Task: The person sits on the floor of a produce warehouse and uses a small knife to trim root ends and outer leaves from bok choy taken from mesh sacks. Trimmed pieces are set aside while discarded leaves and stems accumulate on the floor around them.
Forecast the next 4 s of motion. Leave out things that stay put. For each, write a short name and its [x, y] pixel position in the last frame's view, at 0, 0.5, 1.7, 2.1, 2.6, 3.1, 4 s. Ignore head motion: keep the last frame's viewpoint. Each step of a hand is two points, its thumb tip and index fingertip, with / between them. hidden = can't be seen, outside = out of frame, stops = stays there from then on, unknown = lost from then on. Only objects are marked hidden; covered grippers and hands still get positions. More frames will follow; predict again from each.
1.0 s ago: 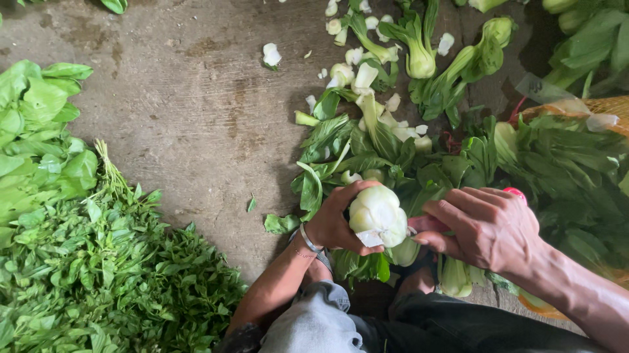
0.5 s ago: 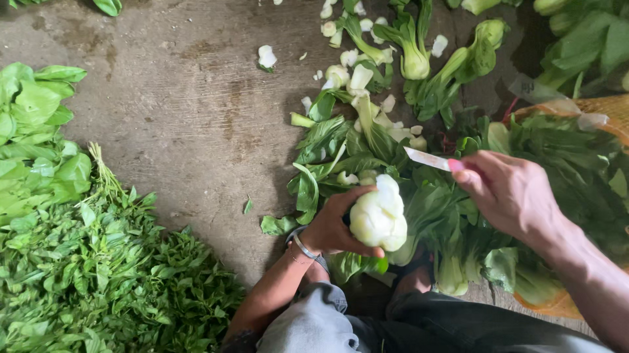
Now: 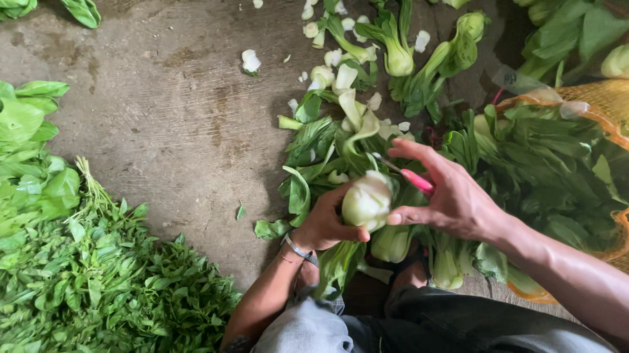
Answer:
small knife with pink handle: [407, 176] [432, 148] [424, 201] [438, 185] [399, 233] [433, 178] [397, 222]
bok choy head: [364, 210] [335, 199] hidden hidden hidden hidden hidden
bok choy head: [398, 233] [398, 233] [392, 238] [438, 178] [315, 143] [247, 185] [340, 199]
left hand: [368, 242]/[378, 187] [301, 162]/[340, 168] [296, 173]/[286, 159] [369, 248]/[380, 245] [321, 148]/[342, 130] [343, 199]/[327, 136] [380, 240]/[356, 159]
right hand: [395, 220]/[392, 154] [415, 170]/[419, 149] [434, 213]/[421, 199] [448, 200]/[448, 183] [405, 233]/[405, 208] [448, 192]/[447, 162] [406, 231]/[424, 216]

